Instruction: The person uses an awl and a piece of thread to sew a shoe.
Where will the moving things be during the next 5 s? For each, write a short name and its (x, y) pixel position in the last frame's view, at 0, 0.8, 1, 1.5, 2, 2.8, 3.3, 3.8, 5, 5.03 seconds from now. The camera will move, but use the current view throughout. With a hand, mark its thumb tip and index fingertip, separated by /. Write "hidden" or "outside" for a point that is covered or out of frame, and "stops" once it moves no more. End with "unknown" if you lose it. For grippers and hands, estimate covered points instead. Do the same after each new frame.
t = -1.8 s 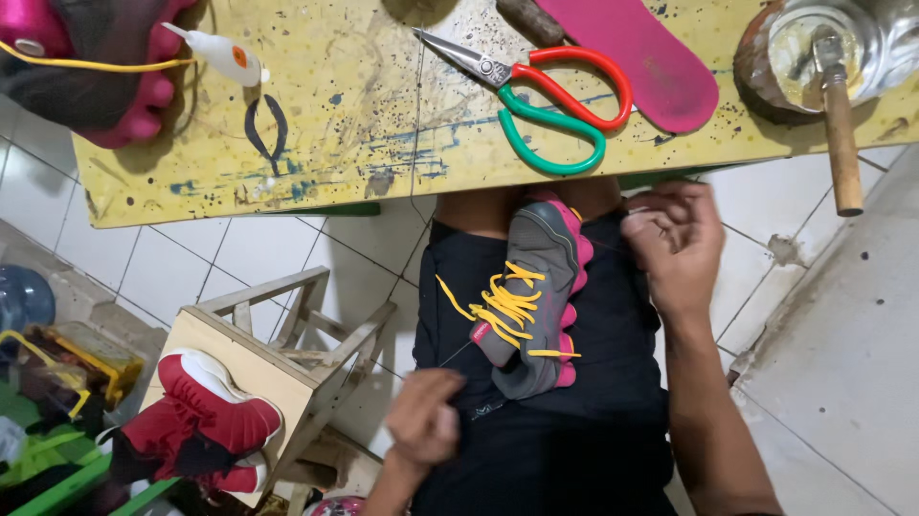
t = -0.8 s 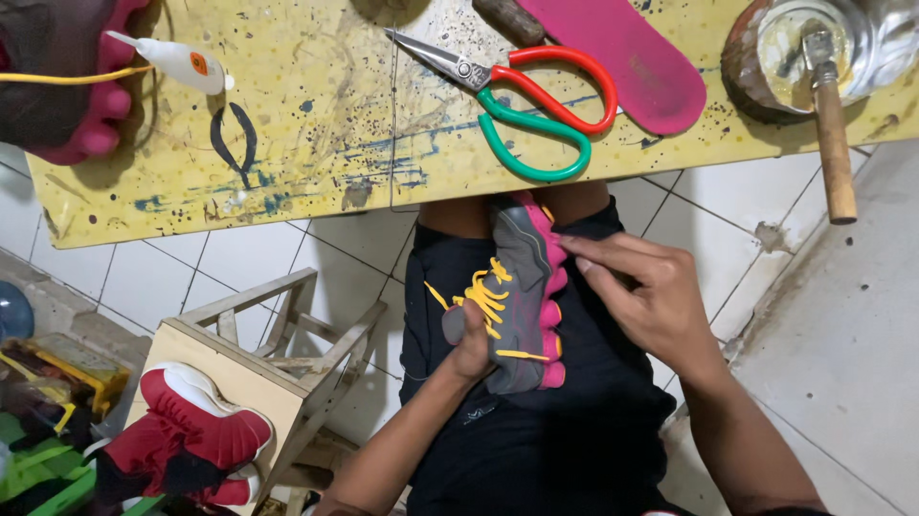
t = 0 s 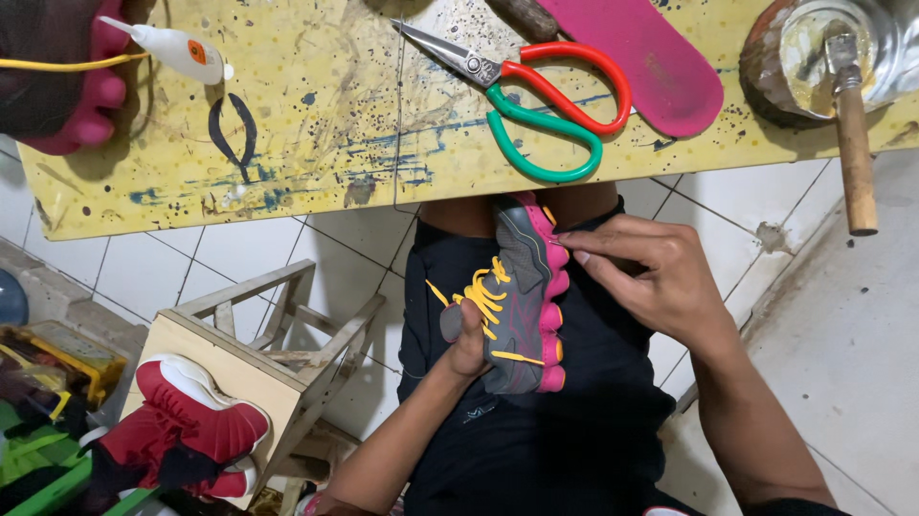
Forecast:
gray and pink shoe with yellow laces: (523, 297) (525, 299) (524, 300) (524, 300) (525, 304) (521, 312) (523, 314) (519, 319) (522, 336) (522, 334)
thin gray thread: hidden hidden hidden hidden (408, 382) (408, 390) (409, 392) (407, 397) (458, 385) (455, 387)
left hand: (461, 302)/(532, 259) (465, 302)/(538, 264) (462, 297)/(534, 260) (474, 305)/(535, 270) (485, 299)/(537, 281) (504, 320)/(543, 302) (510, 305)/(539, 311) (516, 314)/(537, 333) (437, 421)/(440, 423) (447, 428)/(449, 430)
right hand: (577, 247)/(554, 237) (585, 256)/(556, 238) (582, 257)/(554, 240) (582, 258)/(561, 250) (588, 255)/(587, 260) (569, 264)/(524, 244) (567, 272)/(513, 253) (561, 263)/(519, 249) (576, 265)/(600, 265) (577, 266)/(600, 266)

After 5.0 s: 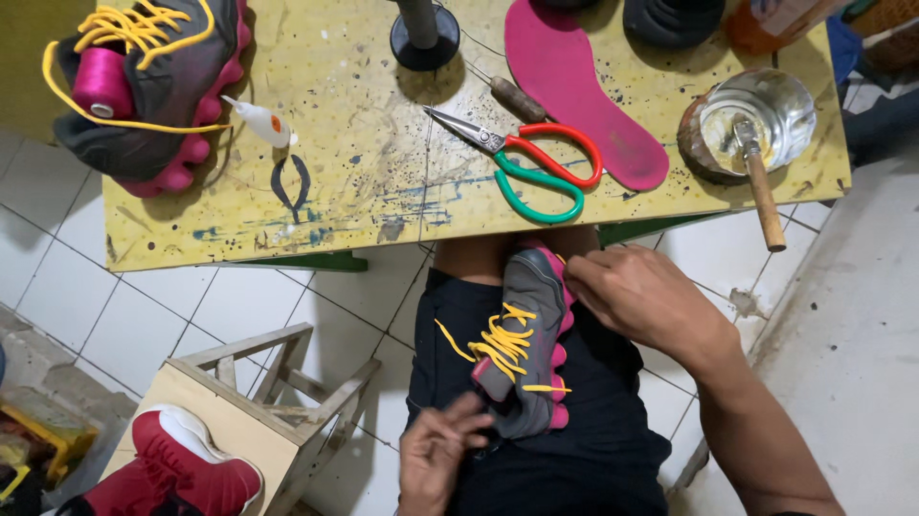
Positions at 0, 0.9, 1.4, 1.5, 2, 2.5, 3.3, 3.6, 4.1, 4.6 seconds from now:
sewing awl: hidden hidden hidden hidden (592, 278) (621, 296) (685, 335) hidden hidden hidden
thin gray thread: (468, 401) (441, 370) (439, 369) (440, 370) (442, 364) (591, 291) (611, 310) (597, 301) (428, 379) (429, 399)
left hand: (462, 439)/(462, 444) (569, 394)/(572, 339) (565, 354)/(568, 319) (560, 353)/(564, 323) (553, 394)/(556, 371) (511, 372)/(522, 344) (500, 409)/(518, 394) (488, 398)/(508, 387) (375, 400)/(373, 404) (357, 427)/(346, 434)
right hand: (571, 286)/(589, 286) (583, 278)/(572, 286) (582, 274)/(572, 290) (598, 291)/(570, 277) (612, 284)/(598, 260) (645, 284)/(632, 297) (676, 342)/(712, 353) (674, 323)/(665, 285) (547, 292)/(577, 289) (549, 288)/(595, 310)

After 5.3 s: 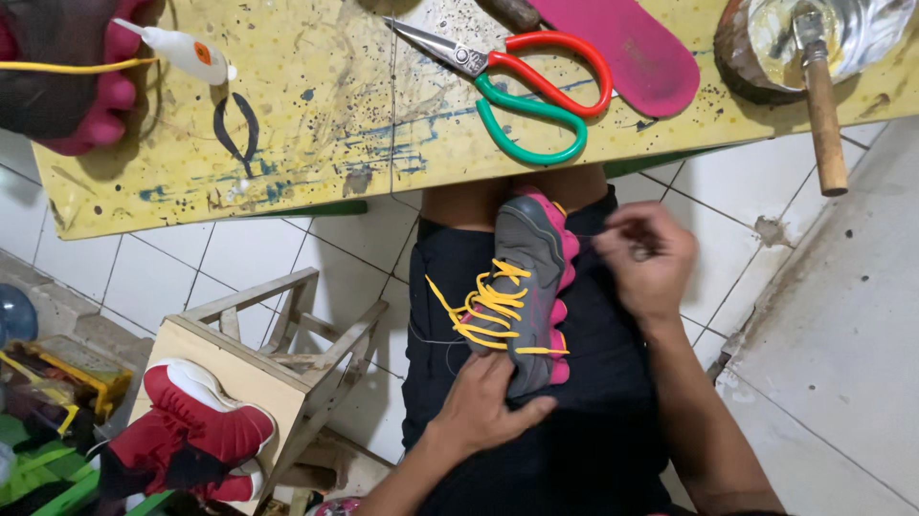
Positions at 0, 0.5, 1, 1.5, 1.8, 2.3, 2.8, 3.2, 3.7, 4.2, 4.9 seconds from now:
sewing awl: (638, 242) (600, 247) (566, 226) (563, 229) (562, 231) (568, 235) (573, 239) (576, 242) (577, 242) (573, 243) hidden
thin gray thread: (438, 341) (432, 322) (429, 317) (426, 317) (426, 319) (430, 329) (429, 329) (415, 348) (438, 359) (408, 378) (433, 340)
left hand: (550, 401)/(529, 351) (472, 287)/(553, 276) (464, 289)/(531, 254) (459, 273)/(533, 239) (487, 288)/(544, 263) (496, 295)/(535, 281) (495, 298)/(528, 283) (515, 360)/(511, 321) (386, 344)/(369, 321) (449, 406)/(449, 412) (571, 357)/(561, 326)
right hand: (598, 232)/(611, 225) (602, 260)/(590, 238) (573, 234)/(556, 226) (576, 235)/(556, 230) (581, 239)/(562, 238) (574, 242)/(522, 226) (557, 250)/(519, 236) (581, 258)/(573, 214) (583, 255)/(600, 238) (584, 257)/(601, 249) (564, 255)/(573, 249)

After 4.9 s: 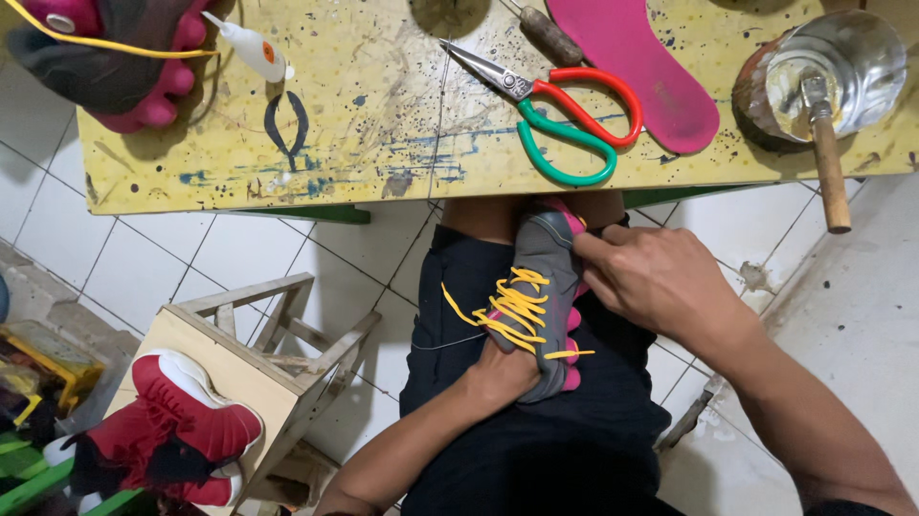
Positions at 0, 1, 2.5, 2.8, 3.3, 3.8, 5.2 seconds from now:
sewing awl: hidden hidden (640, 326) (674, 340) (668, 321) hidden hidden
thin gray thread: (445, 344) (447, 345) (614, 295) (633, 300) (627, 292) (617, 275) (437, 354)
left hand: (580, 370)/(571, 339) (553, 352)/(551, 334) (569, 344)/(561, 314) (560, 341)/(556, 302) (555, 331)/(551, 300) (513, 355)/(512, 367) (366, 388)/(356, 370)
right hand: (588, 268)/(595, 263) (606, 265)/(618, 272) (640, 329)/(627, 353) (711, 360)/(679, 362) (674, 333)/(662, 328) (620, 319)/(617, 311) (565, 282)/(614, 301)

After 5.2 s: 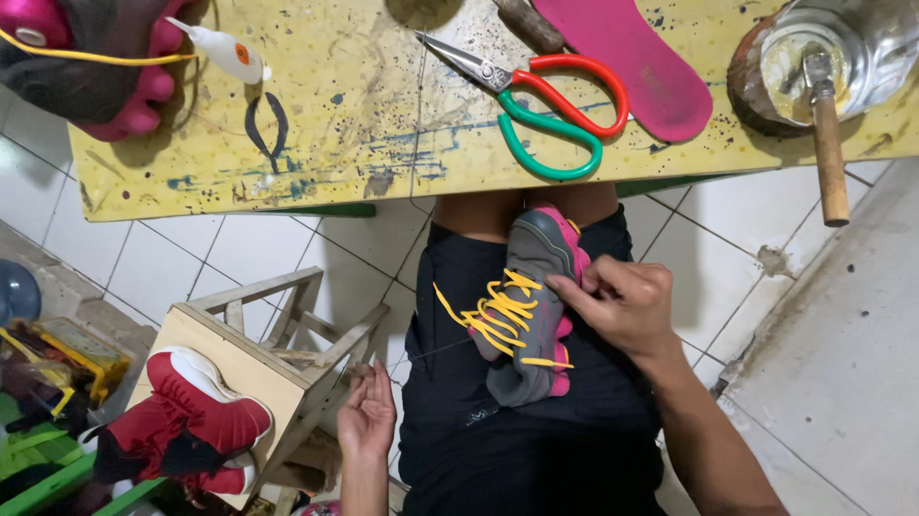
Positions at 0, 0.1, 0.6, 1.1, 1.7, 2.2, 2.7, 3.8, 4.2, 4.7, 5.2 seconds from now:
gray and pink shoe with yellow laces: (534, 305) (535, 304) (535, 304) (533, 306) (533, 307) (529, 308) (528, 295) stops
sewing awl: hidden hidden hidden hidden hidden hidden hidden (606, 262) (563, 260) stops
thin gray thread: (435, 350) (437, 358) (451, 359) (436, 337) (438, 338) (434, 336) (423, 327) stops
left hand: (364, 384)/(355, 366) (363, 378)/(351, 384) (471, 413)/(493, 412) (498, 358)/(508, 357) (517, 344)/(529, 324) (520, 351)/(539, 322) (465, 282)/(488, 293) (431, 268)/(518, 261) (435, 269)/(511, 262) (438, 270)/(517, 262) (443, 273)/(513, 265)
right hand: (549, 280)/(599, 300) (555, 304)/(572, 302) (559, 296)/(612, 283) (549, 298)/(615, 303) (554, 292)/(612, 311) (552, 290)/(609, 305) (544, 285)/(592, 308) (576, 245)/(586, 203) (565, 276)/(552, 263) (576, 270)/(556, 261) (582, 268)/(561, 256)

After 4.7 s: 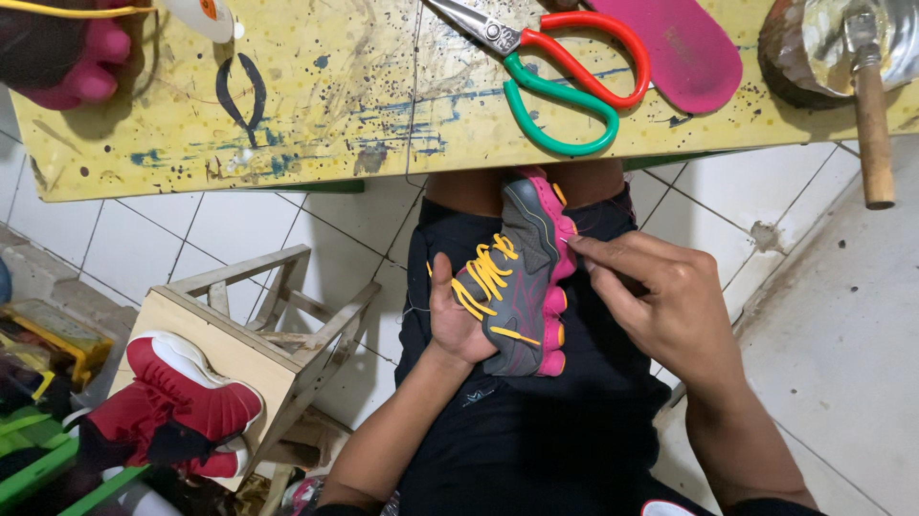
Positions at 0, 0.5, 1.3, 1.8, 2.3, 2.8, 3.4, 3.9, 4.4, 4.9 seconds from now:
gray and pink shoe with yellow laces: (524, 277) (527, 278) (528, 283) (525, 287) (528, 297) (524, 291) (532, 298) (536, 293) (537, 291) (531, 297)
sewing awl: (574, 244) (575, 242) hidden hidden hidden (595, 240) (593, 239) hidden hidden hidden
thin gray thread: (415, 308) (416, 311) (419, 315) (419, 320) (420, 328) (423, 324) (450, 341) (434, 328) (434, 324) (427, 331)
left hand: (437, 254)/(522, 245) (442, 257)/(517, 248) (476, 267)/(527, 247) (475, 271)/(525, 251) (488, 300)/(529, 277) (339, 335)/(367, 360) (439, 354)/(443, 356) (517, 349)/(534, 334) (545, 336)/(583, 298) (544, 330)/(572, 298)
right hand: (592, 257)/(570, 247) (598, 255)/(575, 242) (596, 253)/(537, 226) (574, 262)/(544, 243) (583, 267)/(544, 230) (591, 252)/(612, 237) (597, 257)/(618, 253) (593, 255)/(604, 250) (615, 241)/(590, 238) (615, 255)/(592, 242)

